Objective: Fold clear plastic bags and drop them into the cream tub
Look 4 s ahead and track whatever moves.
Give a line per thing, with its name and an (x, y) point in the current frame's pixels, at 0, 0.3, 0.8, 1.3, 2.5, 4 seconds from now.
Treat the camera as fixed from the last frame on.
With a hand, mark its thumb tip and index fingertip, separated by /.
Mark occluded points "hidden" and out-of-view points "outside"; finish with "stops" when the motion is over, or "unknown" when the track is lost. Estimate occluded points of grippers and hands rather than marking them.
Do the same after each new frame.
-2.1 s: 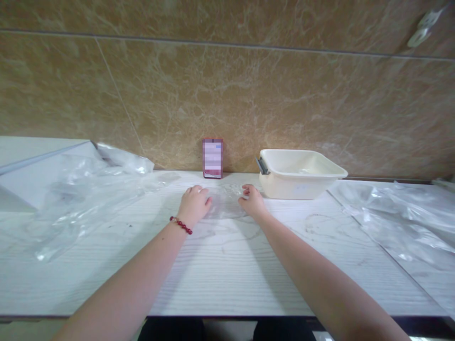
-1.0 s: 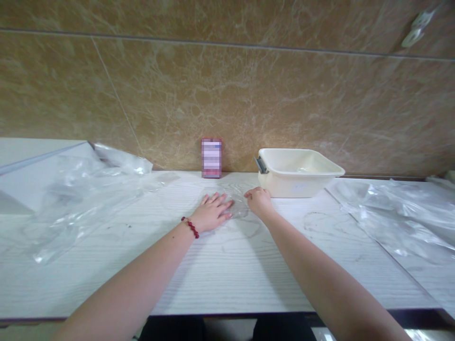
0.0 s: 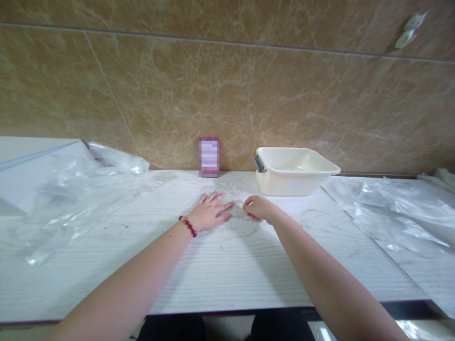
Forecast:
left hand: (230, 215)/(233, 203) (230, 217)/(234, 205) (230, 218)/(234, 207) (229, 220)/(231, 210) (224, 210)/(223, 196) (223, 213)/(231, 205)
right hand: (242, 207)/(244, 207) (251, 184)/(248, 184) (253, 181)/(246, 181) (229, 204)/(226, 192) (237, 203)/(241, 190) (241, 211)/(239, 208)

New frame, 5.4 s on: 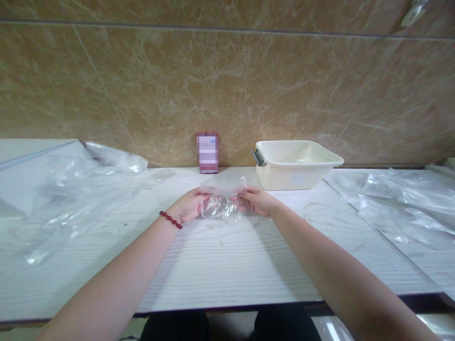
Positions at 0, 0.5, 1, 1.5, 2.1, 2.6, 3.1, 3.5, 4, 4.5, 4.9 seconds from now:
clear plastic bag: (223, 202) (227, 199) (224, 193) (223, 191) (223, 192) (225, 193) (225, 192) (227, 194) (226, 193) (225, 201) (221, 205)
left hand: (213, 195)/(216, 190) (210, 185)/(219, 184) (215, 194)/(218, 185) (213, 191)/(216, 182) (215, 194)/(218, 186) (217, 194)/(220, 187) (217, 193)/(215, 184) (215, 192)/(218, 185) (218, 199)/(218, 187) (220, 208)/(219, 197) (223, 209)/(219, 197)
right hand: (239, 195)/(234, 193) (245, 194)/(244, 194) (243, 184)/(247, 182) (235, 195)/(232, 194) (238, 191)/(237, 192) (238, 192)/(238, 192) (238, 190)/(241, 192) (237, 191)/(241, 193) (236, 192)/(241, 193) (238, 191)/(231, 188) (223, 213)/(225, 199)

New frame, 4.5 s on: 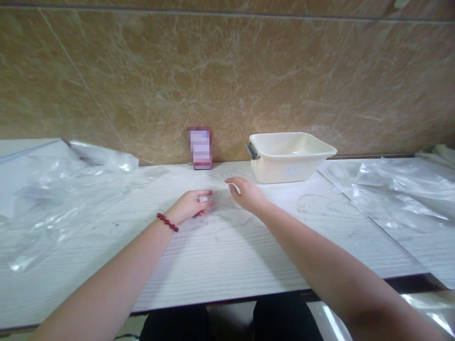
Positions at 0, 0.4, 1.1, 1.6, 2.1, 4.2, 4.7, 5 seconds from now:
clear plastic bag: (219, 196) (215, 201) (221, 200) (215, 188) (226, 177) hidden hidden hidden
left hand: (214, 203)/(213, 193) (217, 205)/(213, 192) (217, 208)/(211, 191) (213, 194)/(202, 177) (219, 192)/(210, 173) (211, 189)/(209, 174) stops
right hand: (231, 186)/(225, 183) (217, 209)/(219, 194) (227, 203)/(234, 188) (219, 192)/(213, 205) (229, 181)/(231, 181) unknown

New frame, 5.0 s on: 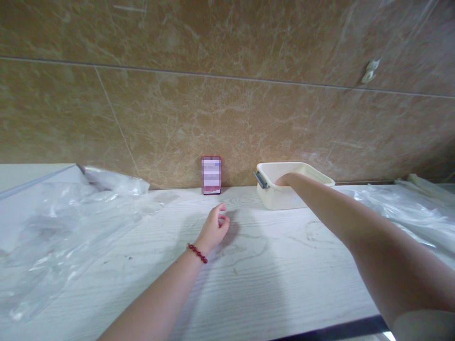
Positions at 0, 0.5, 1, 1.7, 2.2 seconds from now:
left hand: (228, 218)/(226, 204) (228, 219)/(227, 205) (227, 220)/(228, 207) (227, 223)/(231, 210) (171, 201)/(174, 195)

